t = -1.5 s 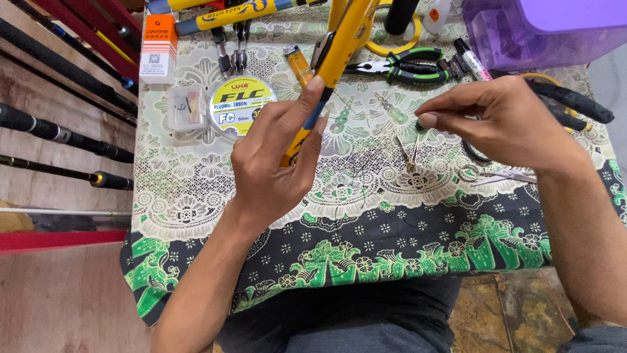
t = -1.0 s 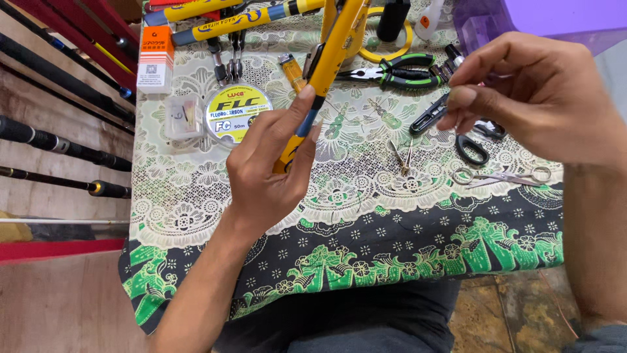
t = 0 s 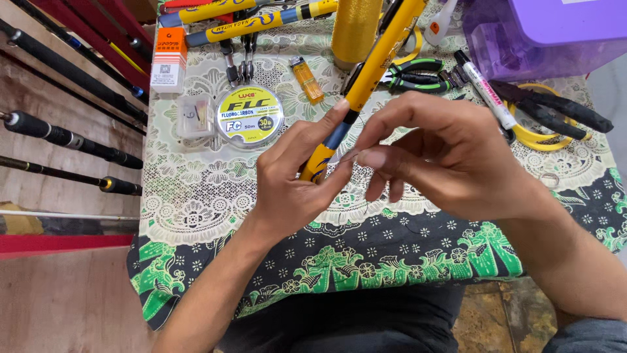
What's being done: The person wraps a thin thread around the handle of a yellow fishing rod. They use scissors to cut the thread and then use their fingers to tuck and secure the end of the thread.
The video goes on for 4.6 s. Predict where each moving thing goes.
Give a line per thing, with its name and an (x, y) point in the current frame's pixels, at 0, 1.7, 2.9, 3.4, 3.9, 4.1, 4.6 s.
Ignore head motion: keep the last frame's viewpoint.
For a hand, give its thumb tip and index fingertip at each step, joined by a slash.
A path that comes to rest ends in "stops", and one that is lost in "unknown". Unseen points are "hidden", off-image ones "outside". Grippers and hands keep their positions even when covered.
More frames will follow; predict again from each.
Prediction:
yellow fishing rod: (363, 85) (352, 77) (346, 75) (347, 74) (347, 76) (348, 74) (353, 80)
thin black thread: (355, 157) (568, 59) hidden hidden hidden hidden (349, 125)
left hand: (356, 152)/(339, 107) (345, 136)/(331, 99) (338, 135)/(326, 97) (338, 134)/(326, 98) (338, 135)/(324, 99) (339, 133)/(325, 95) (345, 144)/(328, 101)
right hand: (366, 159)/(363, 150) (612, 31)/(603, 31) (572, 86)/(575, 73) (552, 12)/outside (590, 15)/(606, 10) outside (347, 131)/(345, 124)

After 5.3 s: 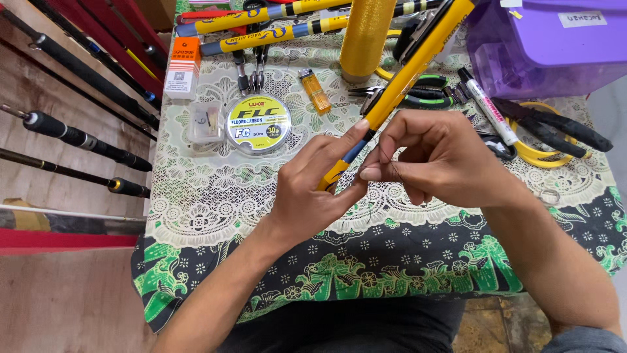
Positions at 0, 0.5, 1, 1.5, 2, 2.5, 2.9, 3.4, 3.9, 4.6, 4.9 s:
yellow fishing rod: (386, 105) (387, 105) (387, 106) (393, 104) (410, 101) (385, 106) (385, 104) (383, 106) (383, 113) (377, 103) (380, 110)
thin black thread: (386, 162) (379, 144) (383, 127) (379, 127) (379, 127) (381, 139) (381, 147) (391, 148) stops
left hand: (369, 173)/(359, 127) (360, 160)/(361, 125) (356, 159)/(362, 127) (353, 158)/(369, 133) (358, 166)/(376, 141) (359, 159)/(362, 128) (357, 154)/(363, 128) (360, 159)/(358, 127) (368, 169)/(349, 139) (354, 157)/(359, 141) (366, 164)/(352, 142)
right hand: (373, 173)/(386, 166) (380, 157)/(397, 151) (388, 129)/(414, 135) (382, 130)/(397, 143) (394, 136)/(403, 141) (402, 165)/(374, 129) (403, 167)/(390, 161) (419, 158)/(428, 182) stops

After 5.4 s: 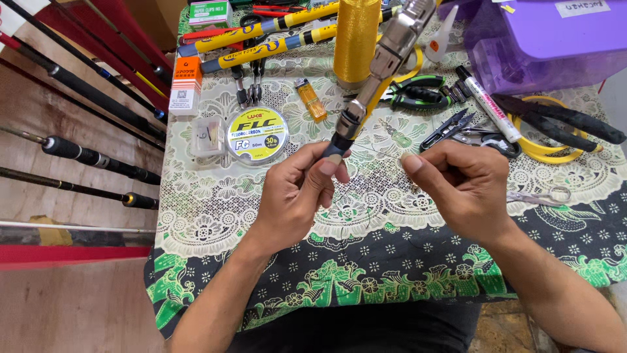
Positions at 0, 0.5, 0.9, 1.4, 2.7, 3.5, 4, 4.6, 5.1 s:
yellow fishing rod: (354, 115) (353, 115) (352, 117) (350, 115) (357, 115) (368, 125) (366, 125) (353, 116) (352, 113)
left hand: (329, 158)/(347, 154) (335, 158)/(337, 141) (348, 167)/(341, 148) (346, 169)/(343, 145) (332, 159)/(349, 148) (343, 167)/(359, 161) (359, 178)/(347, 162) (354, 174)/(339, 142) (336, 162)/(342, 147)

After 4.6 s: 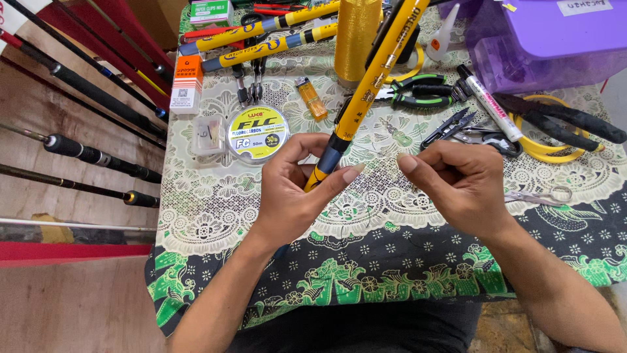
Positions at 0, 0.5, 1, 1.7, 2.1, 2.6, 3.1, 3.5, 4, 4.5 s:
yellow fishing rod: (353, 115) (352, 111) (353, 116) (361, 121) (345, 104) (360, 121) (352, 114) (349, 114) (348, 111) (342, 109)
left hand: (354, 172)/(339, 140) (336, 160)/(342, 146) (351, 173)/(334, 140) (351, 173)/(352, 152) (344, 161)/(325, 142) (340, 162)/(353, 153) (334, 156)/(347, 150) (349, 171)/(333, 138) (329, 153)/(343, 147) (325, 153)/(341, 147)

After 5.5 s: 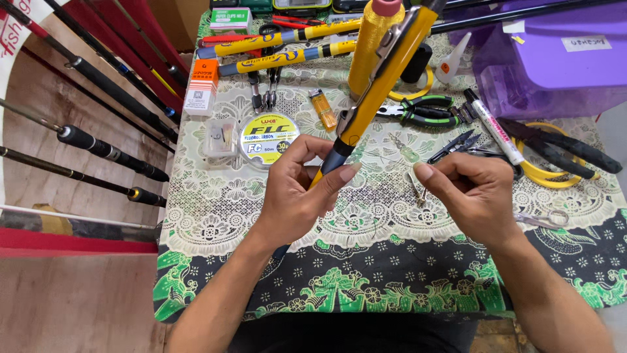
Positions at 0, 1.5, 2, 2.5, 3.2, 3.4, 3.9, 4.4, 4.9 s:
yellow fishing rod: (357, 122) (387, 137) (374, 131) (373, 131) (365, 126) (370, 129) (381, 136) (375, 127) (387, 137)
thin black thread: (382, 160) (393, 169) (388, 168) (388, 167) (384, 165) (386, 166) (390, 172) (388, 164) (392, 170)
left hand: (352, 173)/(338, 160) (365, 173)/(373, 169) (366, 184)/(355, 164) (353, 174)/(360, 167) (351, 172)/(355, 162) (361, 178)/(350, 156) (373, 188)/(358, 157) (351, 163)/(366, 162) (360, 171)/(373, 163)
right hand: (419, 169)/(432, 194) (413, 172)/(424, 196) stops

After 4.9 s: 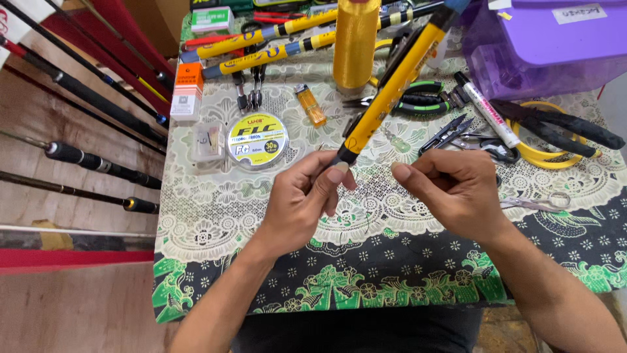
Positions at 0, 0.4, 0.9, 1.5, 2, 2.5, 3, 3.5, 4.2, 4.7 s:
yellow fishing rod: (363, 130) (356, 126) (364, 129) (376, 138) (386, 143) (404, 176) (411, 152) (419, 146) (410, 155) (408, 157)
thin black thread: (372, 164) (369, 163) (373, 167) (379, 170) (383, 179) (390, 203) (390, 174) (400, 167) (388, 179) (384, 183)
left hand: (338, 167)/(352, 158) (350, 178)/(342, 159) (356, 182)/(345, 160) (363, 191)/(356, 169) (360, 186)/(374, 179) (365, 202)/(385, 223) (371, 193)/(384, 198) (370, 186)/(384, 199) (392, 223)/(390, 164) (383, 205)/(387, 166)
right hand: (395, 167)/(408, 190) (394, 165)/(405, 189) (394, 169)/(405, 190) (395, 173)/(406, 193) (391, 183)/(401, 199) (387, 203)/(385, 203) (406, 175)/(391, 165) (410, 165)/(396, 160) (400, 180)/(386, 168) (397, 183)/(385, 162)

